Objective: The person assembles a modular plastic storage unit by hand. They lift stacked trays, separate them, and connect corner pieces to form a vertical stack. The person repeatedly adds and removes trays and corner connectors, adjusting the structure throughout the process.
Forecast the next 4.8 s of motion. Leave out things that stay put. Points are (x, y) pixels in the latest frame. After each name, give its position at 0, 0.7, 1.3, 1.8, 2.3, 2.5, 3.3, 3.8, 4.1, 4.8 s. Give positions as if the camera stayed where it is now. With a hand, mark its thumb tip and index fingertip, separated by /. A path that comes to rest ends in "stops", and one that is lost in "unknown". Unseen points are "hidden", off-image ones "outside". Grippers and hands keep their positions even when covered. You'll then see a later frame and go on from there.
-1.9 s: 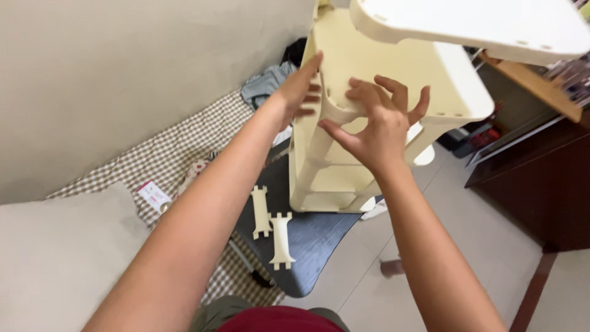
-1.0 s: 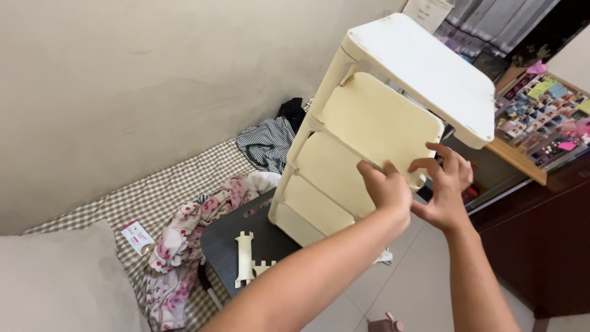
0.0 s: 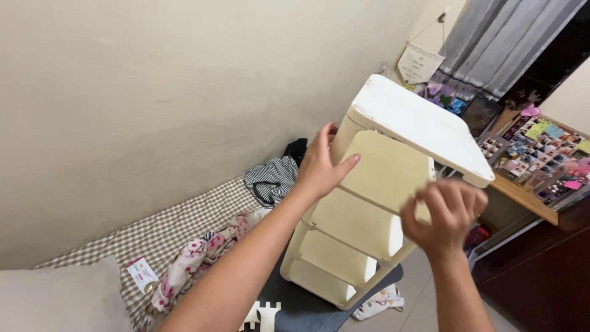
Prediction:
cream plastic shelf unit: (360, 212) (366, 223) (367, 225) (370, 227) (369, 230) (387, 220) (405, 205) (378, 204) (375, 191) (369, 193)
white square plastic tray: (422, 127) (439, 135) (445, 137) (451, 143) (456, 128) (439, 111) (422, 113) (426, 121) (406, 119) (386, 109)
cream pronged corner connector: (341, 143) (350, 136) (352, 138) (349, 142) (354, 146) (370, 148) (401, 168) stops
left hand: (357, 157)/(331, 122) (351, 142)/(345, 125) (353, 148)/(348, 128) (364, 146)/(343, 129) (368, 157)/(359, 148) (385, 160)/(368, 148) (358, 122)/(351, 99) (369, 111)/(356, 101) (358, 119)/(356, 102) (357, 124)/(356, 99)
right hand: (419, 194)/(421, 200) (383, 135)/(359, 99) (387, 135)/(361, 97) (399, 135)/(375, 103) (415, 122)/(384, 100) (427, 121)/(391, 100) (435, 150)/(421, 114) (397, 102)/(391, 70) (384, 116)/(356, 90) (390, 112)/(352, 91)

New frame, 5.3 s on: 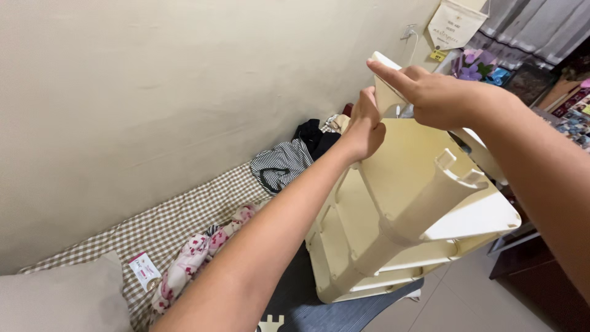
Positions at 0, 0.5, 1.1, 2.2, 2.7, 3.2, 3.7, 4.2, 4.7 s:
cream plastic shelf unit: (387, 221) (395, 221) (397, 218) (394, 219) (401, 220) (406, 219) (399, 216) (404, 209) (406, 201)
white square plastic tray: (424, 115) (430, 108) (459, 130) (457, 124) (491, 107) (513, 97) (455, 115) (465, 124) (416, 114)
left hand: (375, 124)/(377, 90) (376, 127)/(376, 90) (378, 128)/(385, 92) (400, 107)/(383, 107) (384, 107)/(386, 90) (388, 110)/(394, 97) (387, 110)/(387, 95) (390, 111)/(384, 87) (409, 98)/(384, 99)
right hand: (429, 111)/(368, 65) (432, 105)/(365, 65) (424, 119)/(378, 44) (502, 178)/(497, 149) (508, 134)/(504, 127) (540, 130)/(531, 112) (495, 169)/(497, 128) (424, 128)/(377, 54) (400, 116)/(373, 76)

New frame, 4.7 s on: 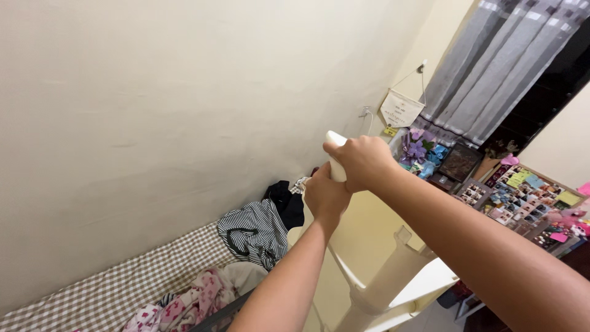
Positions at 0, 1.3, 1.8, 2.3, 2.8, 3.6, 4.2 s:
cream plastic shelf unit: (369, 263) (374, 275) (367, 277) (346, 278) stops
white square plastic tray: (369, 184) (383, 183) (421, 182) (458, 146) (153, 331) outside outside
cream pronged corner connector: (336, 175) (345, 181) (335, 175) (329, 203) stops
left hand: (362, 171)/(342, 170) (352, 182)/(348, 176) (337, 180)/(336, 163) (251, 158)/(276, 144) (63, 290)/(121, 256) outside outside
right hand: (356, 185)/(333, 152) (379, 178)/(341, 151) (407, 147)/(370, 120) (421, 136)/(383, 114) outside outside outside

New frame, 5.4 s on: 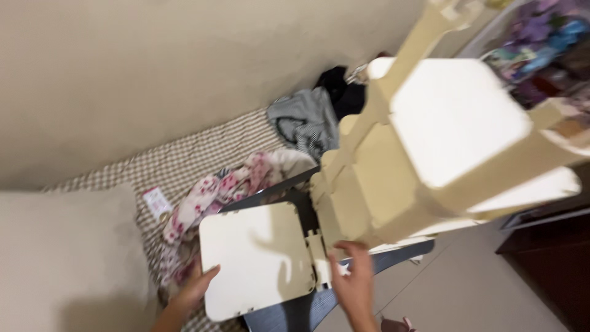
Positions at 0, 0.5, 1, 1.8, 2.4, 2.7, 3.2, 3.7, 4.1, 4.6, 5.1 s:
cream plastic shelf unit: (424, 161) (406, 164) (414, 172) (446, 187) (446, 187) (446, 187) (446, 187) (443, 192) (445, 183) (445, 189) (436, 188)
cream pronged corner connector: (502, 166) (492, 171) (494, 162) (384, 255) (316, 253) (305, 256) (308, 262) stops
cream pronged corner connector: (410, 55) (410, 55) (410, 55) (410, 55) (410, 55) (410, 55) (410, 55) (431, 51) (431, 46) stops
left hand: (218, 266)/(210, 258) (444, 234)/(436, 141) (443, 228)/(440, 160) (386, 224)/(407, 142) (305, 232)/(309, 183) (307, 217)/(306, 166) (383, 181)/(395, 124) (377, 165)/(407, 130) (375, 162)/(397, 126) (374, 166)/(396, 128) (372, 169)/(398, 128)
right hand: (331, 257)/(339, 246) (488, 154)/(477, 147) (512, 129)/(484, 162) (394, 257)/(373, 257) (315, 259)/(324, 235) (305, 265)/(309, 249) (431, 45)/(483, 6) outside/(399, 36) outside/(387, 42) outside/(385, 29) (403, 1)/(389, 31)

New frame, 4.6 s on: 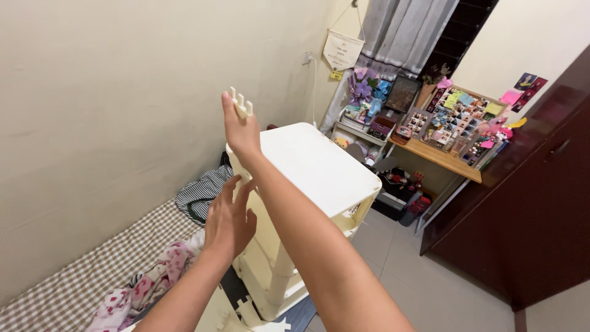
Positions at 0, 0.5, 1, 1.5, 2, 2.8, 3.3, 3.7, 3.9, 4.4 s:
cream plastic shelf unit: (300, 212) (294, 214) (282, 225) (295, 208) (295, 208) (330, 213) (316, 211) (326, 206) (324, 204) (317, 198)
cream pronged corner connector: (242, 124) (243, 126) (248, 80) (202, 266) (237, 329) (269, 316) stops
cream pronged corner connector: hidden hidden hidden (290, 253) (290, 253) (306, 250) (337, 225) (352, 240) (351, 238) (337, 230)
left hand: (247, 213)/(251, 181) (246, 216)/(251, 180) (244, 219)/(251, 183) (185, 259)/(206, 258) outside/(222, 327) (318, 257)/(295, 231) (347, 232)/(330, 217) (360, 243)/(337, 227) (359, 236)/(342, 221) (345, 231)/(335, 219)
right hand: (226, 95)/(225, 118) (228, 101)/(229, 119) (230, 51)/(235, 72) (183, 245)/(196, 249) outside/(242, 318) (314, 253)/(305, 228) (345, 195)/(324, 204) (365, 205)/(342, 199) (356, 184)/(336, 190) (343, 179)/(328, 183)

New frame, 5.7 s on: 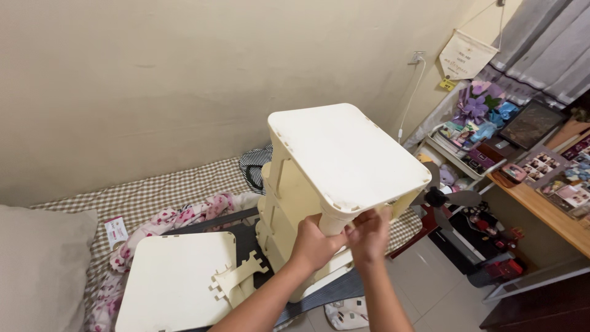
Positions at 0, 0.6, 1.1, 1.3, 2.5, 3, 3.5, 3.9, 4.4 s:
cream pronged corner connector: (332, 227) (335, 244) (332, 245) (331, 245) (323, 257) (300, 279) (242, 285) (240, 291) (229, 300)
left hand: (342, 235)/(342, 230) (359, 255)/(348, 256) (351, 253)/(345, 249) (349, 255)/(346, 250) (339, 254)/(338, 253) (311, 291)/(303, 282) (245, 287)/(228, 271) (232, 293)/(231, 267) (282, 191)/(266, 161)
right hand: (385, 206)/(355, 205) (342, 223)/(336, 224) (395, 215)/(344, 206) (350, 201)/(323, 201) (336, 201)/(315, 199) (355, 191)/(337, 185) (370, 200)/(332, 198) (379, 223)/(342, 223) (290, 178)/(293, 178)

